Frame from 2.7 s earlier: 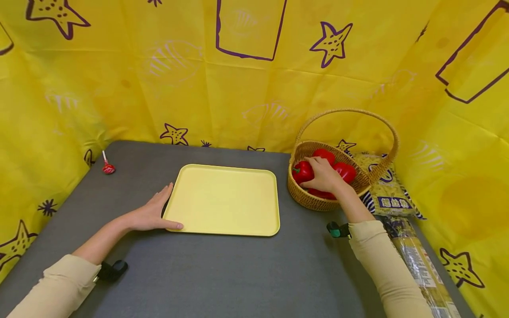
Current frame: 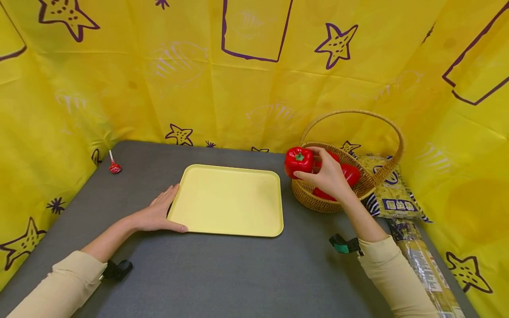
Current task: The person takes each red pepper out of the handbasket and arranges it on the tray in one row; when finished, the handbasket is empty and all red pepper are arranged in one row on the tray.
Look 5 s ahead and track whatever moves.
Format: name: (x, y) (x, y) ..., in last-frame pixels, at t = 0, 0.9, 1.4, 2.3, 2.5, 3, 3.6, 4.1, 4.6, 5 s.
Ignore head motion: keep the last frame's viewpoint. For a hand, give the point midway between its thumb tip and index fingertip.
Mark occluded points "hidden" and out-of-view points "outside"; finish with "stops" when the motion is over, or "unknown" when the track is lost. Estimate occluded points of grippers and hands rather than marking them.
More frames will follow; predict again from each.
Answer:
red bell pepper: (299, 163) (262, 174) (245, 180) (217, 184) (211, 183) (197, 183) (188, 184) stops
right hand: (299, 160) (262, 173) (245, 179) (217, 182) (211, 182) (197, 181) (187, 182) (186, 184) (194, 178) (210, 178)

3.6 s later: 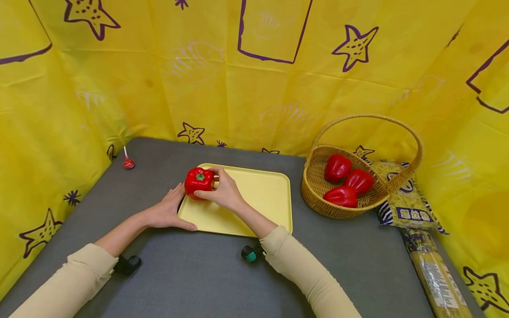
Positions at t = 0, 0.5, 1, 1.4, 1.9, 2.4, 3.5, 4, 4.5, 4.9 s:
right hand: (198, 181) (197, 183) (205, 177) (221, 178) (241, 178) (266, 175) (319, 163) (329, 157) (337, 154) (337, 158)

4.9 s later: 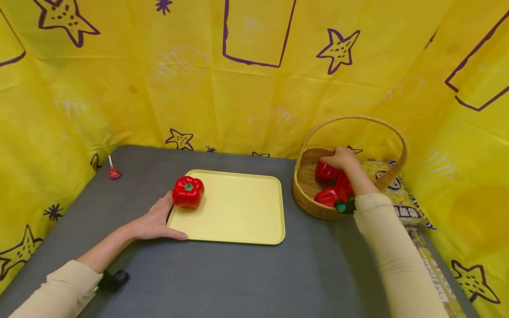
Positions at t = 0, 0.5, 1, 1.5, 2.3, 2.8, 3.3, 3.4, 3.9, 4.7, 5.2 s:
red bell pepper: (327, 170) (327, 169) (324, 171) (322, 171) (321, 170) (321, 170) (319, 171) (319, 171) (319, 172) (305, 172) (292, 175)
right hand: (326, 159) (326, 158) (319, 165) (320, 165) (319, 164) (320, 164) (321, 166) (321, 166) (322, 168) (308, 170) (293, 173)

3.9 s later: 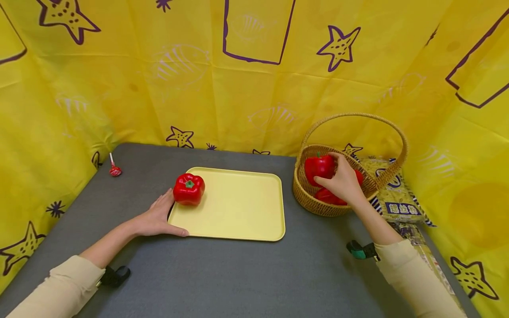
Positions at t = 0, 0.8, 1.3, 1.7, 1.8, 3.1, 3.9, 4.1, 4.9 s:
red bell pepper: (319, 170) (305, 170) (292, 172) (277, 180) (274, 181) (239, 193) (223, 194) (221, 193) (217, 193)
right hand: (322, 165) (308, 167) (294, 171) (278, 179) (275, 180) (239, 193) (223, 194) (221, 194) (216, 193)

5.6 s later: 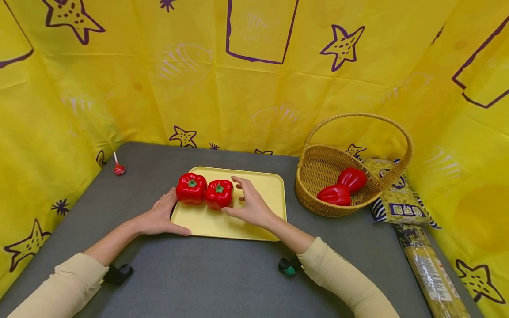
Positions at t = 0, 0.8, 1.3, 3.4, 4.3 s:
red bell pepper: (335, 195) (335, 195) (335, 195) (327, 190) (325, 188)
right hand: (223, 194) (247, 195) (264, 199) (328, 187) (323, 187)

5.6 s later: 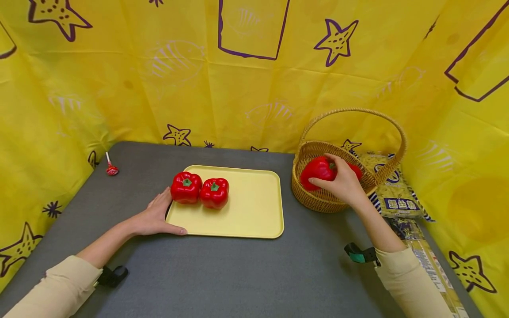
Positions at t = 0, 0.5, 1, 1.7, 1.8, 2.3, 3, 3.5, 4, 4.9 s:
red bell pepper: (317, 173) (308, 174) (294, 180) (276, 188) (274, 189) (262, 192) (250, 194) (243, 194) stops
right hand: (317, 167) (304, 168) (289, 175) (271, 185) (269, 186) (257, 189) (243, 193) (236, 194) (234, 194) (245, 190)

